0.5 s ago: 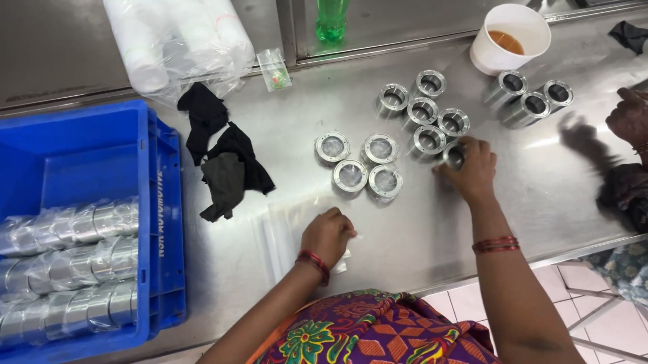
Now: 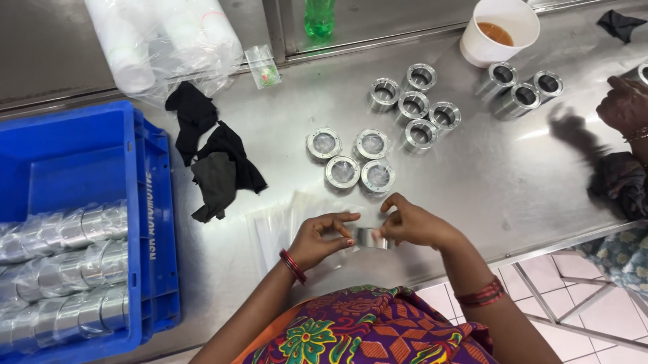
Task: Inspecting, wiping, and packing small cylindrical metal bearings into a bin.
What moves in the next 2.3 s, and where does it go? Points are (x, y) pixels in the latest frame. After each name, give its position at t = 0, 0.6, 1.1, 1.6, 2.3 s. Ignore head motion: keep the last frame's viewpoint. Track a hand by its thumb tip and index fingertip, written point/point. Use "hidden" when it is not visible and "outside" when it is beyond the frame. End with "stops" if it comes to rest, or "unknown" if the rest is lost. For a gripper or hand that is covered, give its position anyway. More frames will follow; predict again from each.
cylindrical metal bearing: (372, 238) (358, 224) (363, 222) (376, 194) (377, 174)
cylindrical metal bearing: (419, 136) (419, 136) (419, 136) (419, 136) (406, 200)
small clear plastic bag: (342, 246) (372, 233) (364, 224) (376, 195) (378, 176)
plastic-wrapped metal bearing: (377, 178) (377, 178) (377, 178) (378, 162) (370, 142)
plastic-wrapped metal bearing: (372, 145) (372, 145) (372, 145) (372, 131) (368, 110)
left hand: (350, 242)/(352, 229) (351, 239)/(349, 231) (351, 234)/(342, 225) (340, 258)/(344, 250) (348, 240)/(346, 235)
right hand: (379, 244)/(384, 210) (353, 233)/(357, 220) (361, 226)/(362, 213) (378, 214)/(375, 197) (400, 203)/(409, 174)

